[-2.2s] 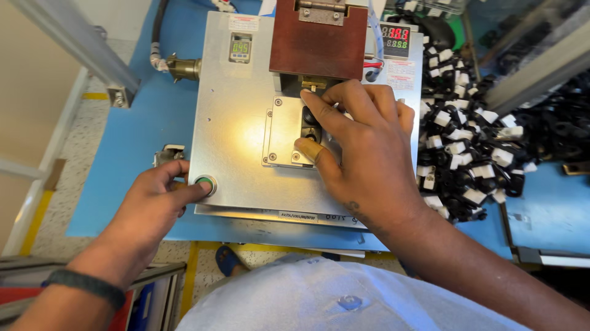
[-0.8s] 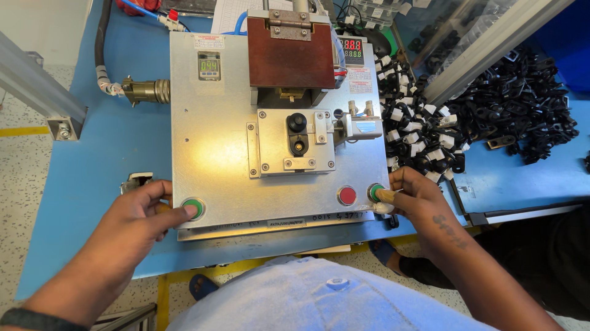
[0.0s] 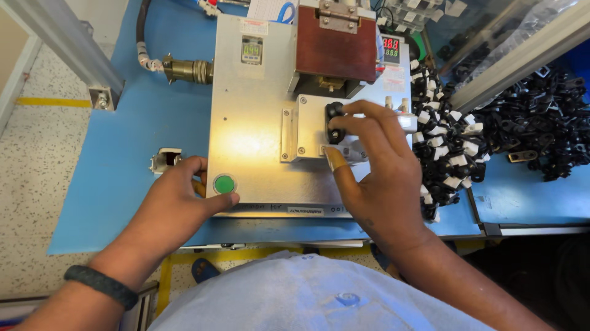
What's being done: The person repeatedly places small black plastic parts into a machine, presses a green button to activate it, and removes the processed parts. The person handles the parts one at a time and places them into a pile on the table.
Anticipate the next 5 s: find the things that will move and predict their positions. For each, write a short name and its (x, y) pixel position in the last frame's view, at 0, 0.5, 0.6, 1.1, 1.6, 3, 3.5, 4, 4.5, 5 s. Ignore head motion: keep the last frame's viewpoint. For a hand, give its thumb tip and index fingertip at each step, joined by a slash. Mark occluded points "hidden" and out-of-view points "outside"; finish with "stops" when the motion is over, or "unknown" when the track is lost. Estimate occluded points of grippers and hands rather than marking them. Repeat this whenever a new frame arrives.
black plastic part with white clip: (335, 122) (339, 118) (335, 122) (338, 129) (340, 130) (326, 123) (230, 89) (189, 185) (187, 182) (180, 187)
black plastic part with white clip: hidden hidden hidden hidden hidden (466, 108) (348, 110) (333, 123) (334, 129) (334, 129)
left hand: (241, 194)/(223, 174) (238, 195)/(220, 176) (237, 198)/(219, 176) (237, 198)/(225, 179) (230, 189)/(221, 184) (350, 133)/(340, 106) (242, 73)/(223, 64) (218, 182)/(215, 182) (232, 184)/(226, 184) (225, 191)/(215, 187)
right hand: (331, 151)/(333, 126) (332, 136)/(330, 125) (333, 131)/(333, 126) (342, 117)/(340, 121) (398, 178)/(414, 163) (482, 105)/(481, 95) (348, 112)/(347, 93) (336, 175)/(333, 134) (406, 201)/(404, 192) (401, 197)/(398, 194)

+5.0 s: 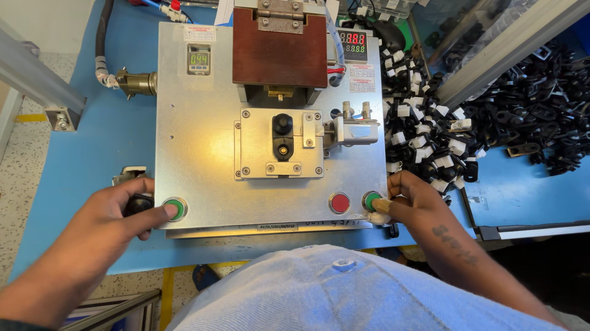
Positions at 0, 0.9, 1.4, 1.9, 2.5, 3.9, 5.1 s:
black plastic part with white clip: (138, 206) (143, 202) (150, 203) (153, 199) (137, 204) (153, 61) (123, 213)
black plastic part with white clip: (283, 137) (273, 126) (272, 131) (280, 135) (280, 135) (164, 56) (140, 205)
black plastic part with white clip: hidden hidden hidden hidden hidden (301, 134) (285, 140)
left hand: (180, 209)/(173, 204) (174, 220)/(168, 201) (166, 213)/(171, 203) (167, 208)/(171, 203) (175, 208)/(173, 208) (181, 53)/(160, 40) (173, 211)/(165, 209)
right hand: (373, 203)/(373, 197) (251, 138)/(247, 124) (255, 118)/(246, 109) (365, 158)/(371, 146) (375, 206)/(375, 197) (284, 139)/(279, 117) (344, 238)/(342, 225)

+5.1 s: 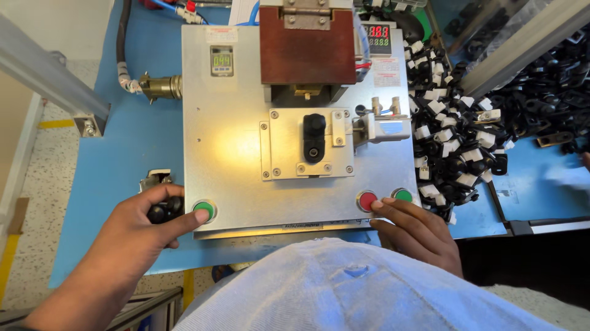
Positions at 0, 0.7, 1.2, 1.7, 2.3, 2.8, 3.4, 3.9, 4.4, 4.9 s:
black plastic part with white clip: (314, 138) (319, 131) (316, 136) (316, 136) (308, 134) (308, 134) (321, 130) (326, 134) (328, 135) (339, 138)
right hand: (377, 234)/(376, 222) (316, 137)/(317, 113) (296, 134)/(295, 112) (305, 137)/(306, 118) (392, 197)/(406, 168) (394, 200)/(394, 197) (320, 140)/(312, 108) (307, 131)/(303, 119) (312, 128)/(311, 111) (412, 204)/(414, 202)

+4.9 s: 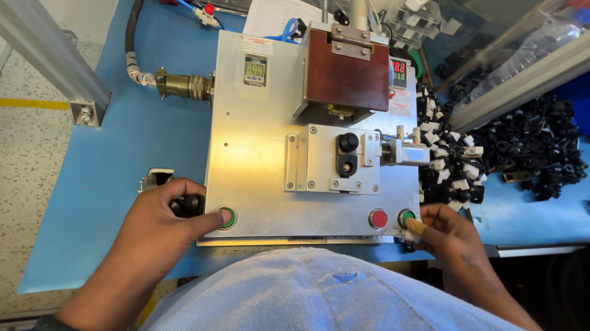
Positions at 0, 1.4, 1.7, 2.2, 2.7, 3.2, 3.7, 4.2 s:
black plastic part with white clip: (176, 207) (162, 207) (176, 210) (181, 205) (173, 209) (289, 155) (280, 96) (143, 209)
black plastic part with white clip: (192, 203) (185, 201) (194, 207) (197, 202) (190, 205) (306, 153) (296, 88) (160, 200)
black plastic part with white clip: (347, 154) (342, 152) (340, 150) (345, 157) (345, 157) (345, 157) (321, 116) (180, 199)
black plastic part with white clip: hidden hidden hidden hidden hidden (431, 175) (351, 148) (334, 150)
left hand: (232, 212)/(217, 208) (206, 199)/(206, 200) (227, 214)/(217, 212) (229, 209)/(221, 206) (222, 213)/(211, 209) (336, 164)/(317, 145) (320, 102)/(308, 98) (193, 206)/(185, 198)
right hand: (411, 221)/(411, 219) (344, 148)/(343, 142) (347, 157)/(343, 143) (408, 220)/(406, 209) (394, 217)/(397, 210) (439, 179)/(442, 159) (371, 158)/(362, 133) (333, 154)/(320, 132)

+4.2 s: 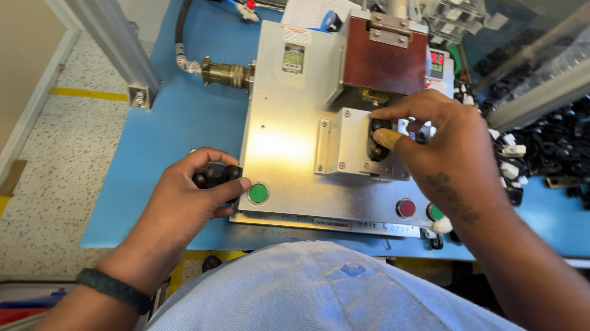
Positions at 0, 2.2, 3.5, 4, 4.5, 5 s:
right hand: (384, 138)/(373, 115) (402, 136)/(394, 137) (437, 211)/(440, 210) (436, 212)/(437, 208) (429, 210)/(420, 199) (431, 210)/(423, 200)

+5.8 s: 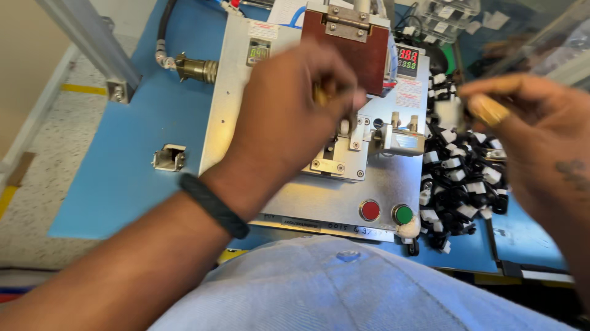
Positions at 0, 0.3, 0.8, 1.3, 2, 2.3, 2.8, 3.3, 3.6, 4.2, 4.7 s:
black plastic part with white clip: (337, 115) (172, 111) (179, 186) (184, 180) (185, 183) (187, 182) (189, 185) (183, 181) (185, 186) (156, 165) (296, 122)
black plastic part with white clip: (458, 112) (342, 136) (335, 134) (334, 141) (330, 134) (328, 128) (328, 130) (326, 135) stops
left hand: (352, 102)/(336, 88) (177, 97)/(161, 92) (207, 191)/(205, 190) (216, 187)/(215, 181) (225, 198)/(217, 176) (226, 197)/(216, 176) (225, 192)/(219, 182) (216, 188)/(215, 185) (217, 191)/(218, 184) (215, 173)/(200, 158) (339, 138)/(330, 117)
right hand: (454, 113)/(447, 100) (332, 117)/(336, 108) (340, 132)/(335, 117) (402, 215)/(403, 208) (320, 149)/(322, 127) (320, 131)/(319, 119) (335, 125)/(328, 113) (381, 149)/(391, 131) (400, 211)/(403, 198) (442, 179)/(443, 159) (493, 131)/(484, 111)

